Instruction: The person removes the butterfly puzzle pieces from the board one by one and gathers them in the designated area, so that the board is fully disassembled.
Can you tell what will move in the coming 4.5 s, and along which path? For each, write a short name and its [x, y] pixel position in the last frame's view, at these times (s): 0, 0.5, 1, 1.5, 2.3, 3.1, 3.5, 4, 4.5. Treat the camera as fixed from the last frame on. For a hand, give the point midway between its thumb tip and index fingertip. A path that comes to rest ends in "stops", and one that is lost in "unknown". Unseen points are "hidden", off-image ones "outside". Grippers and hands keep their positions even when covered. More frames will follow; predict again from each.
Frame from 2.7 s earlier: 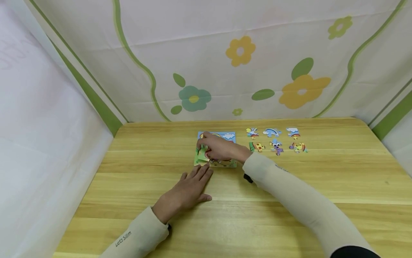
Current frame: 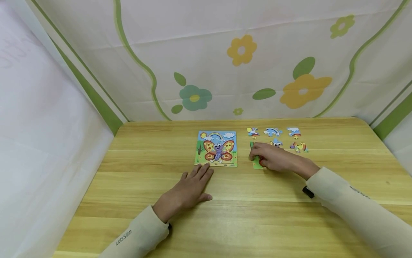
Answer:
right hand: [256, 163] [256, 162] [242, 155] [220, 157] [219, 159] [216, 157] stops

